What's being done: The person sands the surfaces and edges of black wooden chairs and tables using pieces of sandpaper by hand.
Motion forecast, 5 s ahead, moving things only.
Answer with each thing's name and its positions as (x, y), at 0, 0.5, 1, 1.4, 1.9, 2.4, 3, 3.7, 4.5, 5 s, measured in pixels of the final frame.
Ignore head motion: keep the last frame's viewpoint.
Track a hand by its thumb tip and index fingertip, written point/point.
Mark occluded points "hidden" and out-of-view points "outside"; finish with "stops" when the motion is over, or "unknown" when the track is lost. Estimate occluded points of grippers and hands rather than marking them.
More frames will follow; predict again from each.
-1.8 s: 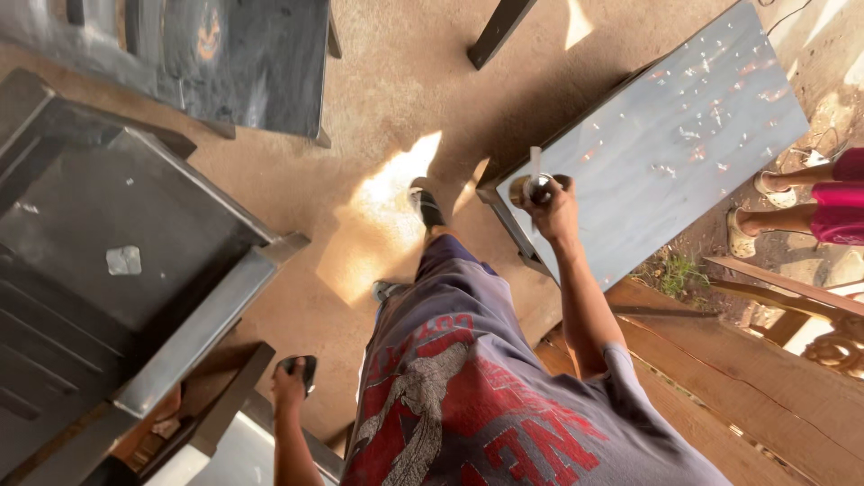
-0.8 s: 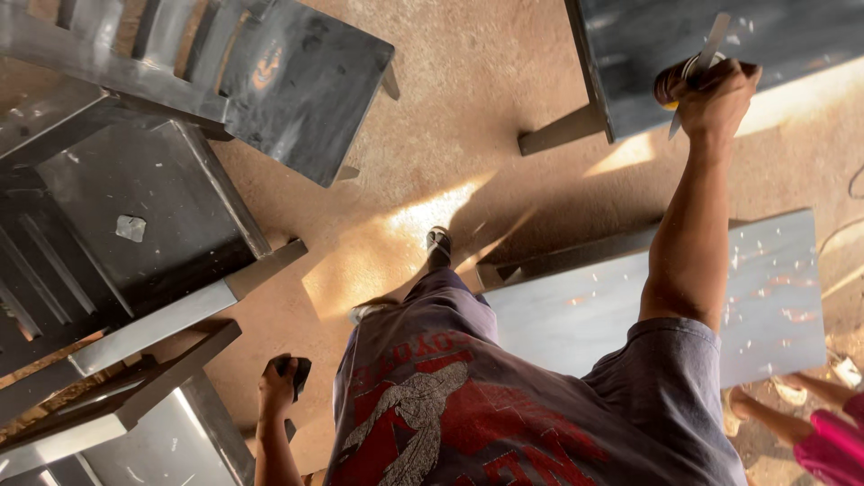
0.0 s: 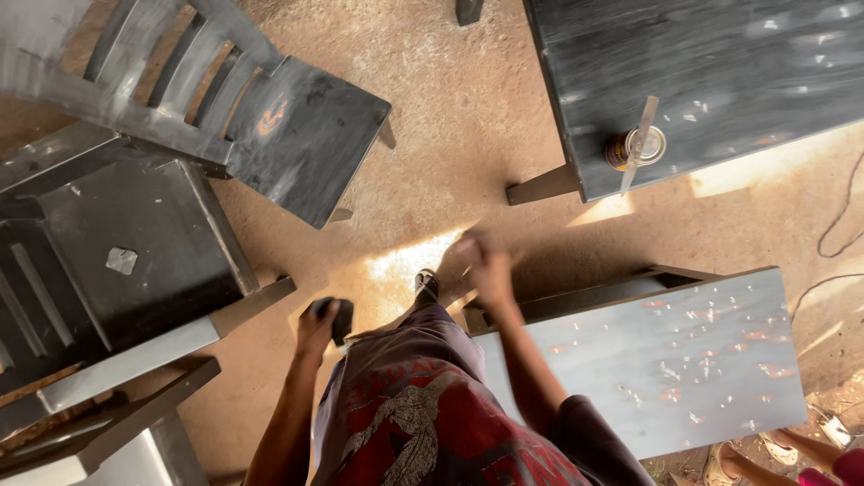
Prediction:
gray sandpaper sheet: (337, 319) (346, 275) (160, 371) (142, 383) hidden hidden hidden (101, 357) (55, 420) (43, 404)
small folded sandpaper piece: hidden hidden (261, 325) (224, 325) (191, 297) (246, 272) (229, 279) hidden hidden hidden
left hand: (336, 300)/(331, 301) (328, 273)/(342, 263) (149, 377)/(166, 362) (130, 387)/(150, 373) (160, 362)/(179, 348) (109, 382)/(109, 387) (112, 383)/(128, 375) (94, 369)/(114, 354) (19, 431)/(36, 431) outside/(7, 432)
right hand: (467, 247)/(469, 235) (364, 285)/(368, 277) (260, 323)/(266, 311) (218, 324)/(229, 313) (190, 295)/(193, 289) (240, 271)/(246, 264) (223, 277)/(229, 272) (94, 347)/(92, 340) (50, 419)/(58, 414) (36, 390)/(35, 384)

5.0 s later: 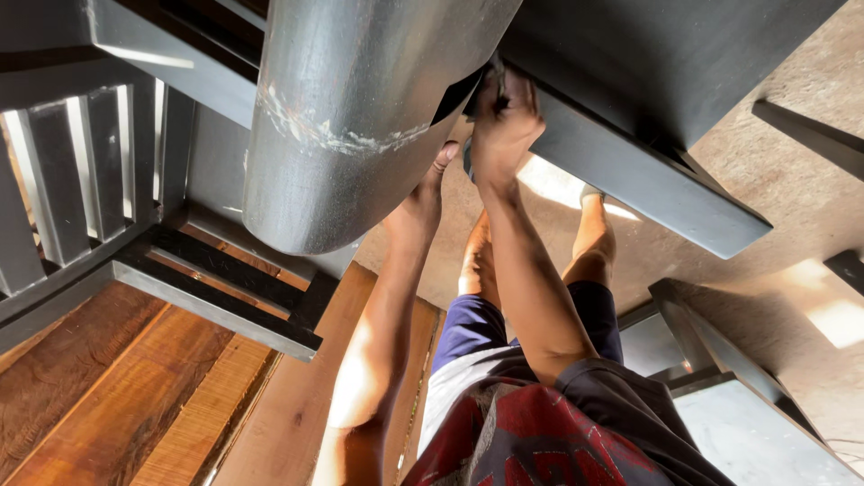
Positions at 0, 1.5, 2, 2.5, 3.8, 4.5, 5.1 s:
gray sandpaper sheet: (483, 121) (552, 191) (496, 92) (495, 77) (479, 97) (482, 114) (485, 85)
left hand: (454, 150)/(438, 139) (534, 174)/(528, 172) (466, 132)/(446, 133) (467, 134)/(444, 132) (472, 128)/(454, 122) (467, 130)/(449, 132) (464, 138)/(443, 136)
right hand: (492, 83)/(498, 67) (540, 180)/(543, 167) (509, 84)/(516, 79) (503, 51)/(499, 58) (492, 102)/(487, 86) (484, 111)/(489, 89) (486, 91)/(487, 68)

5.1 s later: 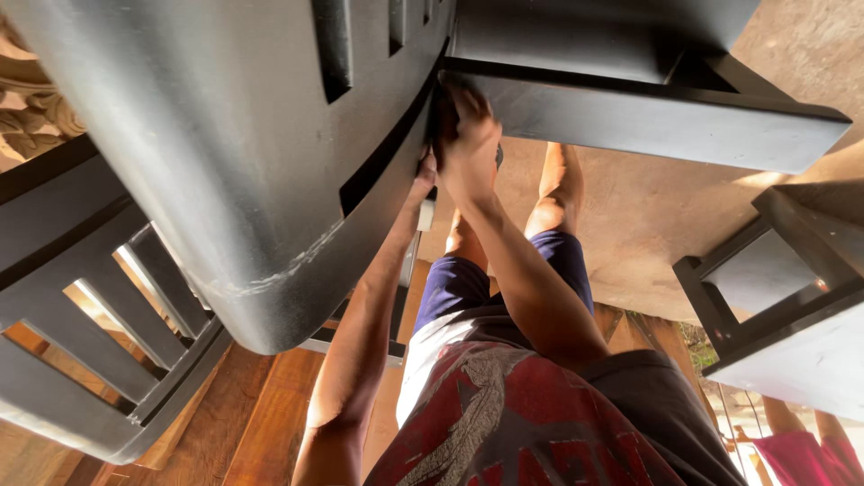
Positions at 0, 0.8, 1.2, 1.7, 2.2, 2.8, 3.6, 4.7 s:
gray sandpaper sheet: (445, 108) hidden hidden (455, 73) (452, 104) (676, 76) (545, 231) (493, 174)
left hand: (438, 168)/(424, 168) (437, 176)/(433, 178) (430, 159)/(439, 162) (442, 127)/(446, 135) (434, 119)/(437, 135) (450, 129)/(457, 134) (520, 239)/(530, 202) (516, 181)/(493, 164)
right hand: (448, 114)/(441, 93) (447, 124)/(445, 99) (448, 133)/(461, 133) (451, 55)/(452, 66) (456, 88)/(459, 92) (662, 60)/(682, 54) (543, 217)/(543, 199) (568, 163)/(580, 145)

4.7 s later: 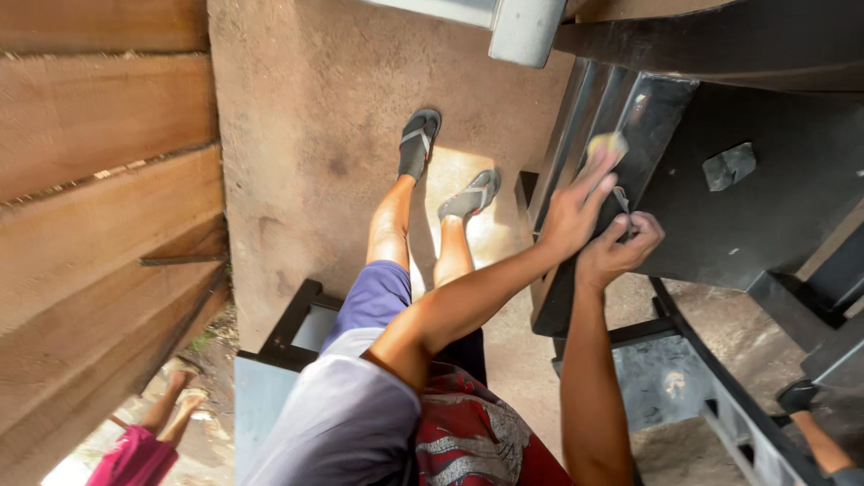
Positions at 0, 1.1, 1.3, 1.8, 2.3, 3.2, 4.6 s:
gray sandpaper sheet: (606, 149) (603, 144) (638, 61) (665, 100) (607, 246) (641, 97) (852, 51)
small folded sandpaper piece: (621, 201) (629, 209) (628, 208) (631, 209) (582, 219) (190, 120) (153, 134)
left hand: (611, 176)/(611, 146) (599, 156)/(603, 130) (632, 92)/(633, 73) (639, 68)/(651, 86) (596, 244)/(597, 248) (226, 141)/(227, 136) (173, 161)/(195, 159)
right hand: (620, 217)/(628, 220) (625, 220)/(630, 224) (625, 218)/(631, 222) (634, 226)/(636, 229) (579, 249)/(592, 241) (642, 98)/(646, 97) (764, 101)/outside

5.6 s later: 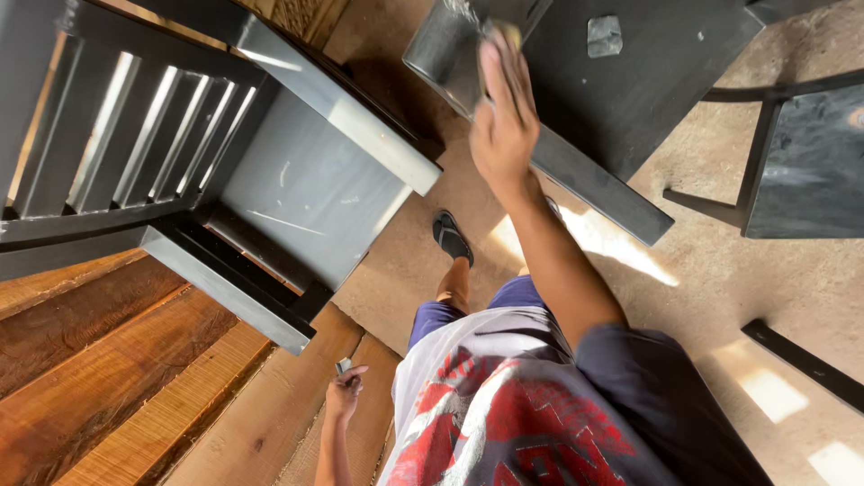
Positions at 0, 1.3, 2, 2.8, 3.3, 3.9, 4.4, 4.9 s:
gray sandpaper sheet: (499, 47) (485, 130) (482, 142) (507, 87) (628, 129) (524, 96) (619, 243) (626, 362)
small folded sandpaper piece: (344, 367) (340, 375) (333, 362) (498, 145) hidden hidden hidden hidden
left hand: (361, 375)/(368, 364) (354, 389)/(364, 374) (349, 372)/(347, 339) (498, 165)/(496, 122) (525, 137)/(522, 106) (477, 215)/(484, 197) (403, 182)/(401, 159) (492, 172)/(482, 156)
right hand: (495, 101)/(494, 61) (483, 141)/(491, 131) (488, 145)/(490, 138) (506, 88)/(503, 92) (637, 129)/(629, 133) (510, 118)/(511, 92) (602, 247)/(608, 228) (562, 444)/(554, 437)

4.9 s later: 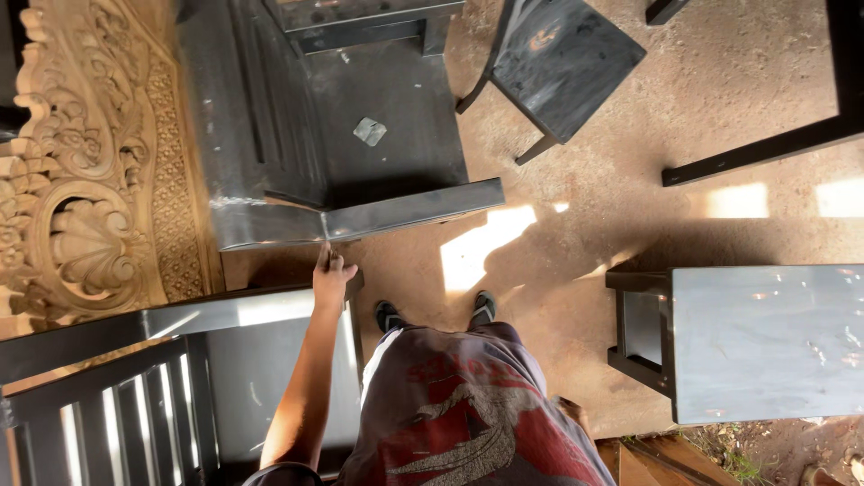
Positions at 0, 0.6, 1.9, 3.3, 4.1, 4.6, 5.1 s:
gray sandpaper sheet: (541, 273) (648, 342) (549, 365) (534, 282) (637, 196) (684, 207) (676, 250)
small folded sandpaper piece: hidden hidden hidden hidden (601, 199) (644, 202) (639, 237)
left hand: (340, 252)/(328, 249) (382, 354)/(378, 351) (361, 262)/(341, 263) (427, 225)/(427, 217) (622, 201)/(612, 208) (666, 209)/(651, 213) (661, 247)/(651, 246)
right hand: (561, 366)/(558, 368) (640, 323)/(635, 319) (546, 336)/(543, 329) (544, 270)/(546, 274) (651, 204)/(646, 204) (698, 213)/(691, 214) (688, 263)/(685, 265)

